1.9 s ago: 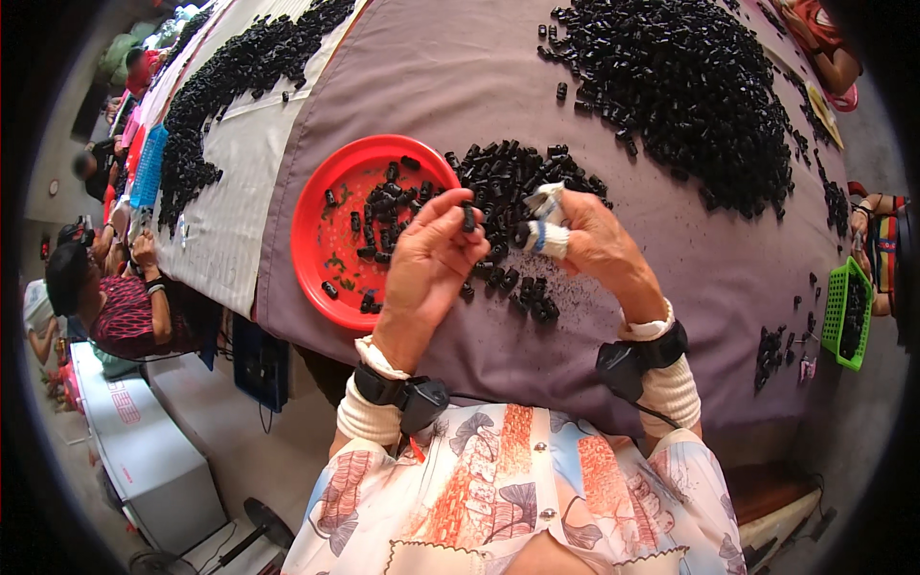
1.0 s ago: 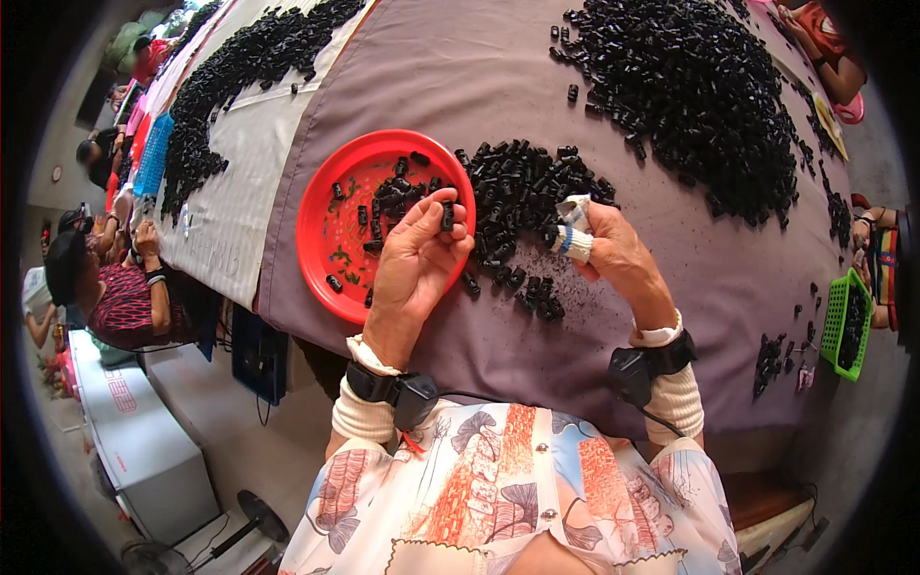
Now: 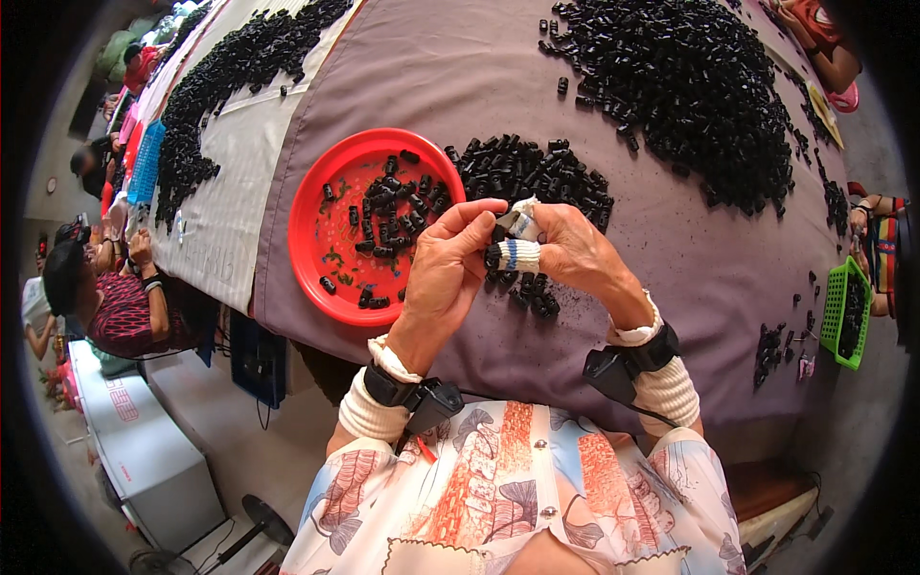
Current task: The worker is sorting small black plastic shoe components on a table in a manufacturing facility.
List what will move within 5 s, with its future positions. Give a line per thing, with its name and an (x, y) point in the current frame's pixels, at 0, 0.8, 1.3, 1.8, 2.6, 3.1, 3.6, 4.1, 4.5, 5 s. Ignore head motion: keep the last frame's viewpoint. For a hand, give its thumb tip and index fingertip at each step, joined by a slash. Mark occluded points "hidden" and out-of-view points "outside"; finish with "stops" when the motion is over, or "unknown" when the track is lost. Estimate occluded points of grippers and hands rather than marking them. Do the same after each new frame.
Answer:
small cloth-wrapped blade: (515, 221) (537, 194) (600, 187) (589, 201) (557, 186) (557, 163) (555, 177) (552, 186) stops
small black plastic piece: (497, 231) (448, 254) (420, 268) (420, 268) hidden hidden hidden hidden hidden hidden
small black plastic piece: hidden hidden hidden hidden (523, 212) (523, 180) (515, 186) (518, 195) stops
left hand: (483, 214)/(497, 201) (417, 202)/(422, 190) (537, 240)/(533, 226) (544, 251)/(543, 241) (531, 224)/(529, 199) (515, 184)/(512, 157) (500, 186)/(516, 160) (502, 191)/(519, 168) (501, 189)/(512, 172) (498, 183)/(517, 167)
right hand: (521, 250)/(520, 234) (527, 224)/(523, 222) (593, 209)/(592, 215) (580, 218)/(585, 227) (543, 211)/(557, 219) (538, 190)/(539, 189) (535, 204)/(539, 197) (531, 221)/(543, 209) (531, 211)/(538, 195) (532, 214)/(533, 199)

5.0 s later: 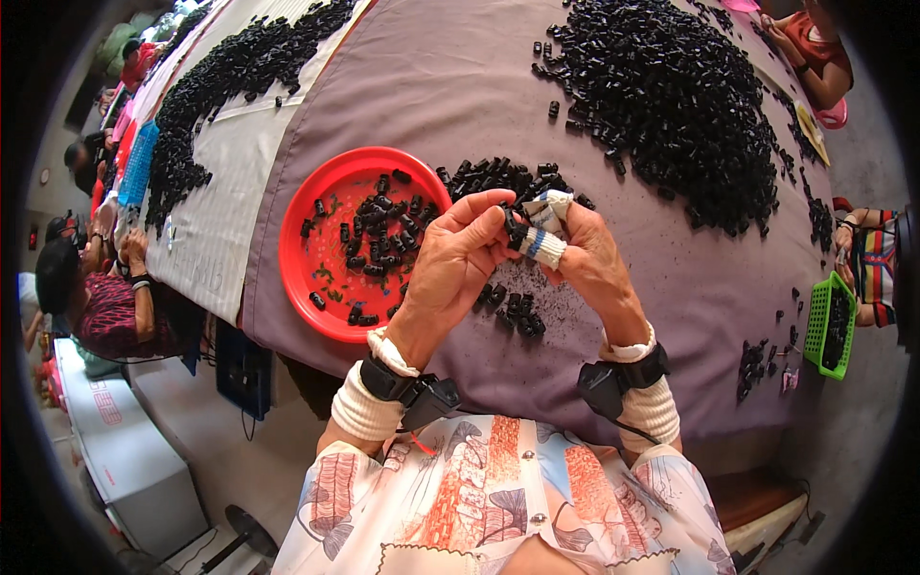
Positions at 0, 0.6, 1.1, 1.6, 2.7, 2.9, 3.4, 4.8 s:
left hand: (489, 208)/(508, 192) (499, 214)/(516, 196) (493, 208)/(510, 197) (499, 209)/(518, 197) (505, 215)/(524, 206) (505, 209)/(525, 200) (500, 216)/(525, 205) (495, 215)/(512, 198)
right hand: (521, 237)/(522, 223) (523, 243)/(525, 230) (528, 244)/(531, 234) (516, 248)/(527, 235) (521, 256)/(533, 245) (518, 255)/(537, 250) (518, 257)/(540, 245) (511, 249)/(526, 238)

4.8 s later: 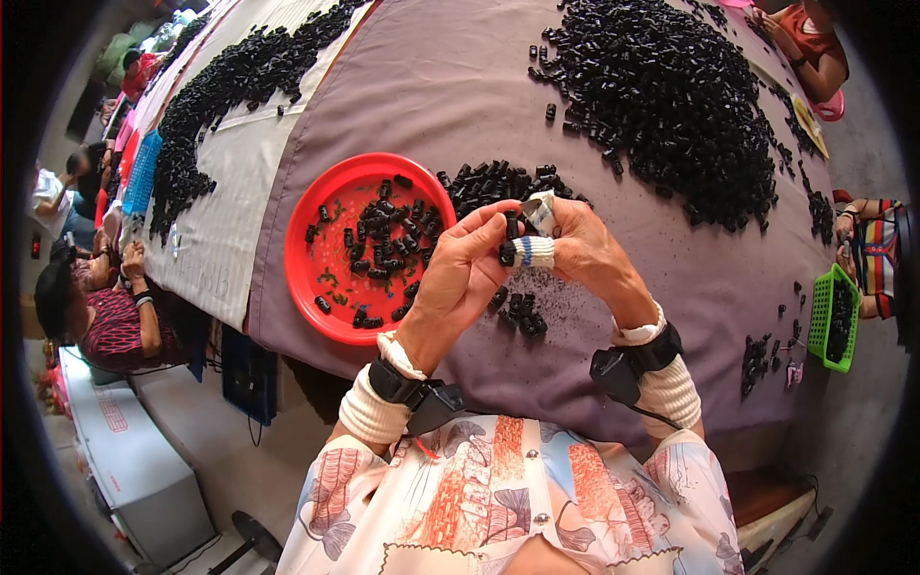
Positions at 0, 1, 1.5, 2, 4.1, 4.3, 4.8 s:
small cloth-wrapped blade: (533, 210) (520, 224) (521, 225) (520, 226) (586, 196) (580, 213) (531, 253)
right hand: (511, 249)/(525, 238) (506, 257)/(527, 241) (513, 256)/(529, 241) (507, 259)/(526, 243) (575, 219)/(576, 225) (564, 239)/(564, 234) (537, 269)/(547, 255)

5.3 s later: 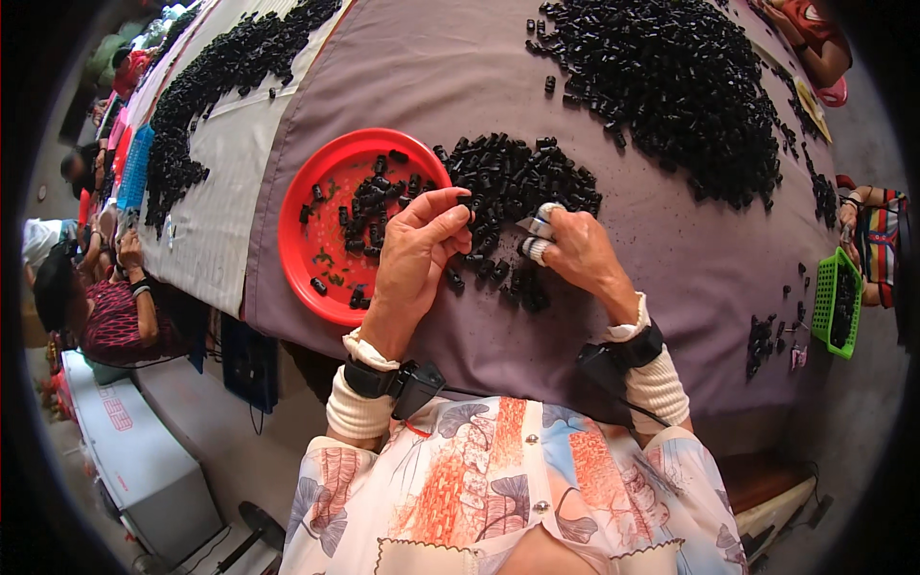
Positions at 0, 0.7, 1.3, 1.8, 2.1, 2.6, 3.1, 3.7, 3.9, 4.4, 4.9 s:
small cloth-wrapped blade: (532, 224) (753, 287) (534, 190) (519, 202) (521, 203) (518, 206) (522, 202) (517, 206) (518, 200) (523, 197) (559, 175)
small black plastic piece: (469, 210) (471, 200) (490, 207) (499, 212) (502, 214) (502, 217) (501, 213) (503, 218) (494, 210) (500, 206) hidden
left hand: (456, 209)/(461, 191) (451, 194)/(475, 179) (468, 201)/(490, 187) (475, 198)/(498, 183) (479, 199)/(501, 186) (486, 197)/(504, 187) (481, 199)/(502, 188) (485, 197)/(503, 189) (472, 198)/(493, 186) (488, 207)/(500, 190) (415, 205)/(420, 190)
right hand: (545, 239)/(549, 232) (748, 284)/(749, 292) (527, 224)/(525, 212) (504, 237)/(528, 227) (506, 237)/(530, 229) (505, 239)/(518, 231) (505, 237)/(524, 229) (504, 241)/(520, 231) (504, 239)/(519, 233) (502, 235)/(512, 215) (554, 202)/(547, 200)

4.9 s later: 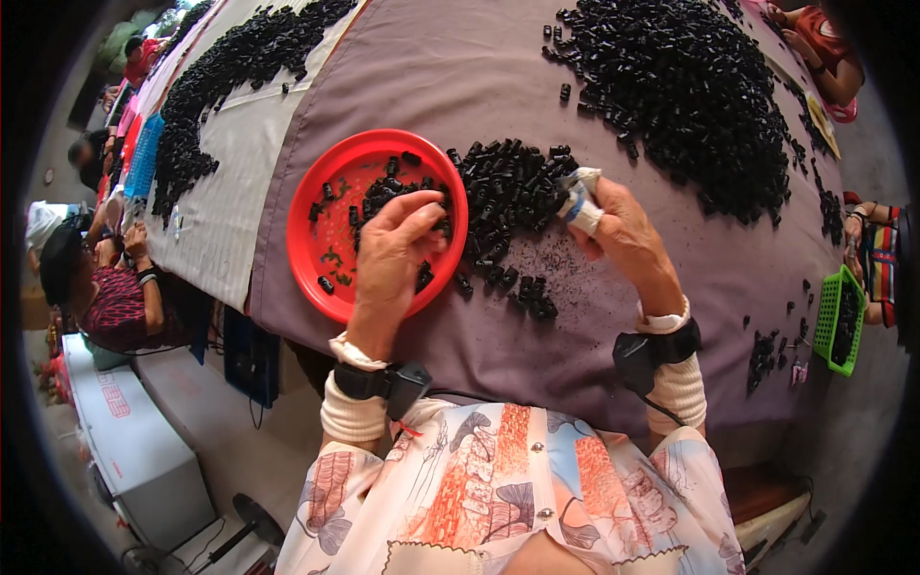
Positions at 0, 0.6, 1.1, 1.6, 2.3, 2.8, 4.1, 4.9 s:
small cloth-wrapped blade: (574, 184) (605, 195) (616, 200) (579, 223) (550, 181) (536, 199) (536, 205) (535, 216)
small black plastic piece: hidden hidden hidden (555, 258) (515, 221) (512, 212) (513, 213) (519, 225)
left hand: (429, 208)/(434, 192) (536, 231)/(531, 208) (526, 253)/(524, 238) (547, 267)/(546, 253) (496, 205)/(512, 192) (489, 194)/(516, 183) (493, 205)/(513, 184) (504, 207)/(525, 195)
right hand: (567, 211)/(561, 208) (592, 210)/(594, 223) (604, 218)/(595, 212) (574, 241)/(573, 245) (539, 207)/(543, 214) (521, 236)/(529, 220) (524, 236)/(533, 226) (525, 245)/(533, 229)

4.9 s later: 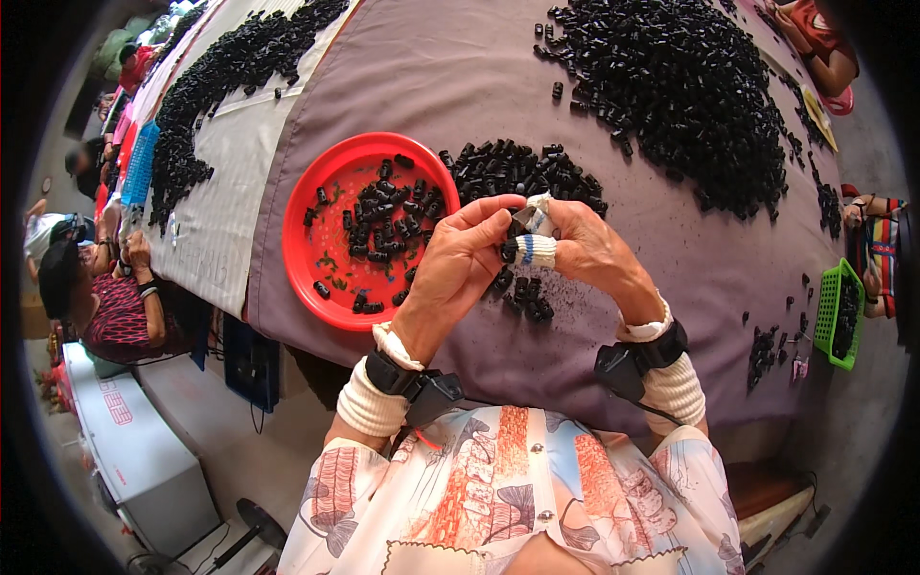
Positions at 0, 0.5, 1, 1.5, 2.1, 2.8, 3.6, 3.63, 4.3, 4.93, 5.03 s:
red round plastic plate: (369, 231) (369, 231) (369, 231) (369, 231) (369, 231) (369, 231) (369, 231) (369, 231) (369, 231) (357, 224) (349, 219)
small cloth-wrapped blade: (529, 217) (530, 219) (536, 216) (533, 219) (584, 192) (599, 199) (628, 180) (628, 180) (578, 167) (633, 229) (656, 222)
small pile of black plastic pieces: (516, 172) (516, 172) (516, 172) (516, 172) (516, 172) (516, 172) (523, 198) (524, 199) (535, 216) (523, 226) (524, 228)
left hand: (497, 210)/(519, 197) (504, 208)/(522, 197) (501, 208)/(522, 197) (506, 208)/(525, 196) (431, 248)/(432, 231) (502, 267)/(503, 249) (561, 277)/(580, 226) (563, 286)/(584, 237) (508, 296)/(509, 259) (471, 266)/(471, 241) (466, 254)/(463, 226)
right hand: (519, 247)/(527, 230) (523, 250)/(528, 239) (517, 250)/(537, 244) (519, 253)/(531, 238) (572, 211)/(584, 227) (585, 216)/(595, 229) (622, 202)/(618, 209) (623, 200)/(619, 208) (575, 177)/(574, 182) (623, 248)/(620, 252) (645, 236)/(640, 241)

